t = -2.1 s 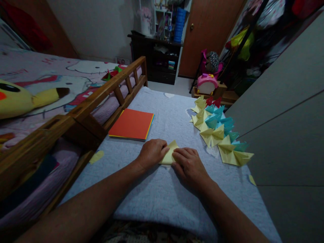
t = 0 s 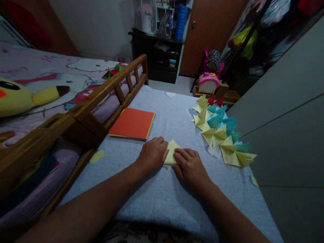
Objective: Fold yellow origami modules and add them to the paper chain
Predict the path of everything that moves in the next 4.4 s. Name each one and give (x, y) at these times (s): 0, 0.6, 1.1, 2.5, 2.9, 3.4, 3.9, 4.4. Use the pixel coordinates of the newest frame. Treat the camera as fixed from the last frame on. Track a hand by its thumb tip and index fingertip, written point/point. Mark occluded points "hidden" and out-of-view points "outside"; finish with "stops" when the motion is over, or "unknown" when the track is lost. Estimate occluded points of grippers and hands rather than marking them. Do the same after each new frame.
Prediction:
left hand: (167, 149)/(166, 150) (172, 153)/(171, 154) (169, 151)/(171, 152) (166, 183)/(171, 162) (152, 181)/(155, 164) (151, 175)/(157, 165) (148, 178)/(151, 167) (147, 164)/(146, 162)
right hand: (174, 164)/(172, 158) (174, 164)/(171, 157) (173, 164)/(171, 158) (175, 166)/(171, 159) (171, 171)/(168, 159) (162, 189)/(160, 161) stops

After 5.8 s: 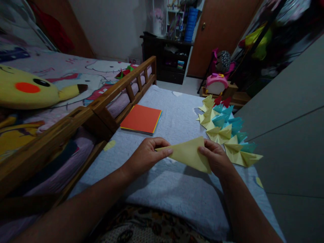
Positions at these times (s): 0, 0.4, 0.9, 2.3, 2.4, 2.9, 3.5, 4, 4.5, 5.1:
yellow origami paper sheet: (191, 153) (193, 154) (193, 152) (191, 156) (191, 156) (191, 156) (190, 157) (188, 158) (186, 158) (180, 158)
left hand: (174, 150)/(172, 154) (176, 147)/(174, 151) (173, 146)/(172, 149) (164, 146)/(161, 154) (164, 146)/(160, 155) (164, 146)/(160, 156) (167, 151)/(165, 152) (182, 151)/(176, 161) (178, 153)/(170, 160) (169, 155)/(166, 161)
right hand: (198, 147)/(195, 148) (200, 148)/(197, 146) (201, 146)/(197, 143) (197, 148)/(191, 148) (197, 147)/(191, 148) (197, 147)/(191, 148) (196, 147)/(192, 151) (193, 148)/(189, 153) (191, 148)/(189, 154) (187, 148)/(189, 155)

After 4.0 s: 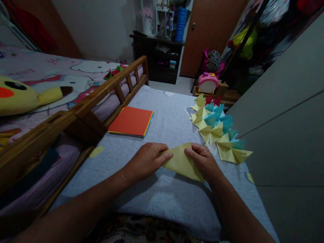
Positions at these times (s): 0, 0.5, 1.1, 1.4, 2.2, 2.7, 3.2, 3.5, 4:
yellow origami paper sheet: (180, 160) (178, 160) (173, 159) (173, 159) (179, 161) stops
left hand: (173, 153)/(168, 163) (169, 155)/(162, 163) (161, 158)/(158, 163) (160, 156)/(158, 154) (176, 169)/(178, 160) stops

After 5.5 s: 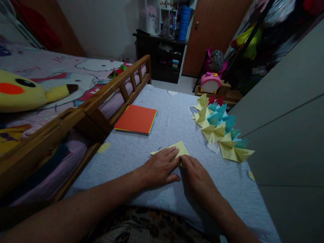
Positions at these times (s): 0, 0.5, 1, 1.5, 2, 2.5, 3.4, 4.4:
yellow origami paper sheet: (180, 151) (177, 153) (175, 153) (176, 153) (177, 155) (178, 156) (178, 156) (167, 150)
left hand: (179, 180)/(181, 159) (159, 177)/(168, 158) (145, 167)/(149, 153) (159, 175)/(165, 161) (159, 175)/(163, 161) (158, 173)/(163, 161) (169, 163)/(170, 148) (165, 143)/(162, 141)
right hand: (188, 171)/(176, 160) (181, 175)/(170, 163) (173, 174)/(165, 161) (169, 175)/(165, 160) (187, 183)/(183, 169) (203, 191)/(198, 178) (188, 158)/(188, 156) (189, 161)/(183, 159)

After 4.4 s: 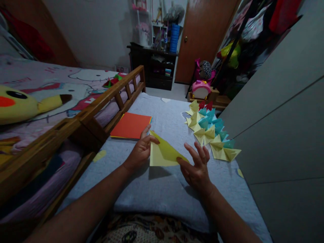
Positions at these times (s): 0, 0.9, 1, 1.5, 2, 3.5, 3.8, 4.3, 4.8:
yellow origami paper sheet: (162, 154) (166, 151) (166, 152) (162, 162) (160, 165) (169, 149) (170, 148) (170, 147) (173, 153)
left hand: (159, 147)/(157, 146) (152, 151)/(159, 135) (152, 150)/(160, 135) (160, 149)/(163, 141) (159, 152)/(160, 133) (164, 158)/(165, 144) (162, 153)/(156, 155) (161, 152)/(160, 143) (162, 158)/(167, 153)
right hand: (183, 163)/(177, 161) (183, 165)/(176, 149) (182, 162)/(176, 152) (174, 171)/(167, 169) (169, 178)/(160, 173) (177, 146)/(178, 152) (177, 145)/(178, 152) (177, 146)/(181, 140) (177, 145)/(175, 149)

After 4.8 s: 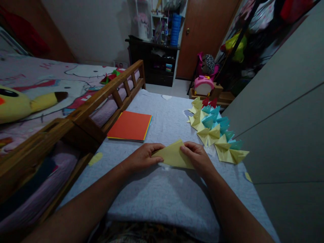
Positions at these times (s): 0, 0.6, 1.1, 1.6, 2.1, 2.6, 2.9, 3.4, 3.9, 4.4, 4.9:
yellow origami paper sheet: (175, 156) (175, 157) (175, 161) (175, 163) (175, 163) (175, 163) (175, 163) (174, 163) (174, 163) (173, 163) (170, 155)
left hand: (163, 161)/(169, 155) (167, 158)/(166, 160) (168, 156)/(163, 164) (170, 159)/(165, 163) (169, 157)/(163, 165) (169, 157)/(163, 165) (169, 157)/(168, 161) (171, 155)/(168, 160) (171, 155)/(169, 160) (170, 153)/(169, 159) (169, 146)/(166, 150)
right hand: (179, 147)/(178, 151) (179, 148)/(182, 156) (175, 152)/(178, 155) (177, 151)/(181, 158) (177, 151)/(180, 158) (177, 150)/(178, 158) (176, 150)/(177, 158) (175, 152)/(178, 159) (175, 152)/(178, 158) (174, 153)/(176, 158) (178, 154)/(178, 149)

